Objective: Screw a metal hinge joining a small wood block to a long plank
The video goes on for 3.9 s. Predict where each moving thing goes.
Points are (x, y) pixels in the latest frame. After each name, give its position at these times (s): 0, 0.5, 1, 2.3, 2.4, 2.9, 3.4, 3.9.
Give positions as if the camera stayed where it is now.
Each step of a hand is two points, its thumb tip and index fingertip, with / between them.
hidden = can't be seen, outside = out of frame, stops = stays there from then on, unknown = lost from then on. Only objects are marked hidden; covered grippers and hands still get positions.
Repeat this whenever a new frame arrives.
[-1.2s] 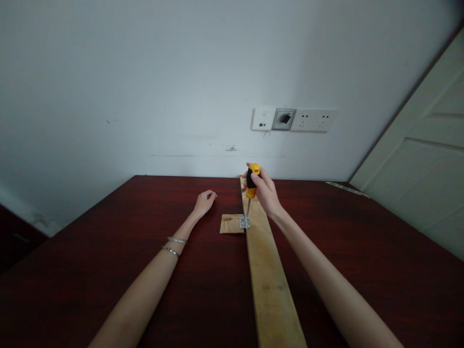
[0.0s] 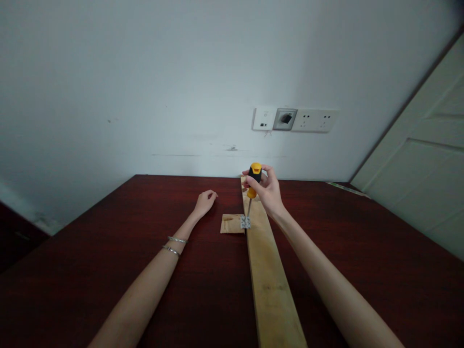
right hand: (248, 178)/(257, 170) (249, 178)/(254, 171) (255, 174)/(251, 170) (258, 172)/(250, 169) (258, 172)/(251, 169) (250, 176)/(252, 172) (251, 176)/(255, 170) (259, 173)/(251, 170)

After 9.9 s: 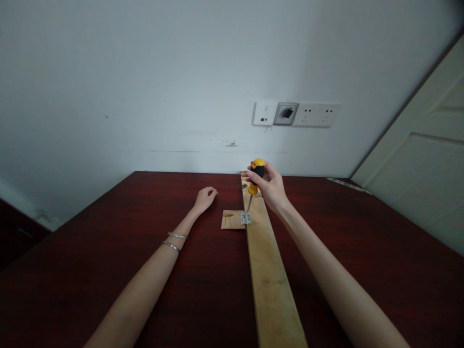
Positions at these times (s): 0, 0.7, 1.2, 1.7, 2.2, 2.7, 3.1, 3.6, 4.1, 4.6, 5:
right hand: (248, 173)/(252, 166) (257, 169)/(257, 165) (258, 168)/(251, 163) (249, 173)/(253, 167) (263, 165)/(253, 163) (255, 169)/(254, 163) stops

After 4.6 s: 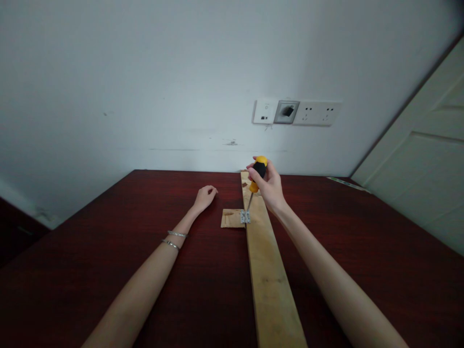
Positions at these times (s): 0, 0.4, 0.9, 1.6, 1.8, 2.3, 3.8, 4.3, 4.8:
right hand: (250, 169)/(254, 159) (253, 169)/(255, 161) (258, 167)/(251, 160) (259, 165)/(252, 161) (253, 169)/(255, 163) (259, 167)/(251, 162) (258, 167)/(253, 162) (252, 171)/(259, 164) (252, 170)/(254, 163)

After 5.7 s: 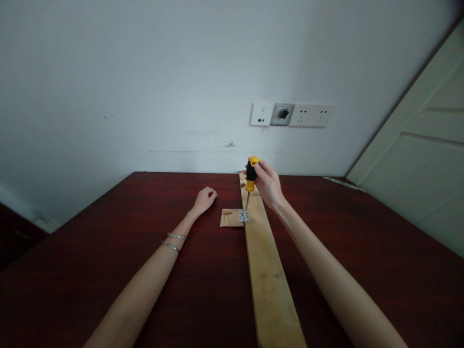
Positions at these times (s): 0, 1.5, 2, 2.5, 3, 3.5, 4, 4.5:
right hand: (256, 165)/(251, 163) (253, 168)/(249, 160) (251, 169)/(255, 161) (248, 171)/(250, 159) (257, 167)/(249, 158) (249, 168)/(255, 161) (248, 171)/(254, 164) (257, 163)/(249, 161)

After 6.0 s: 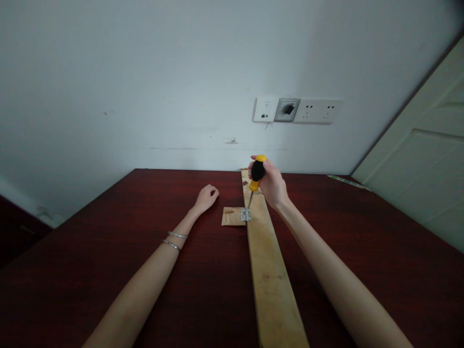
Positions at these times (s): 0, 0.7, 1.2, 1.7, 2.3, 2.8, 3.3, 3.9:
right hand: (263, 162)/(254, 159) (261, 161)/(252, 157) (249, 169)/(256, 161) (256, 164)/(253, 159) (248, 169)/(255, 162) (254, 165)/(253, 161) (261, 164)/(252, 159) (249, 169)/(254, 163)

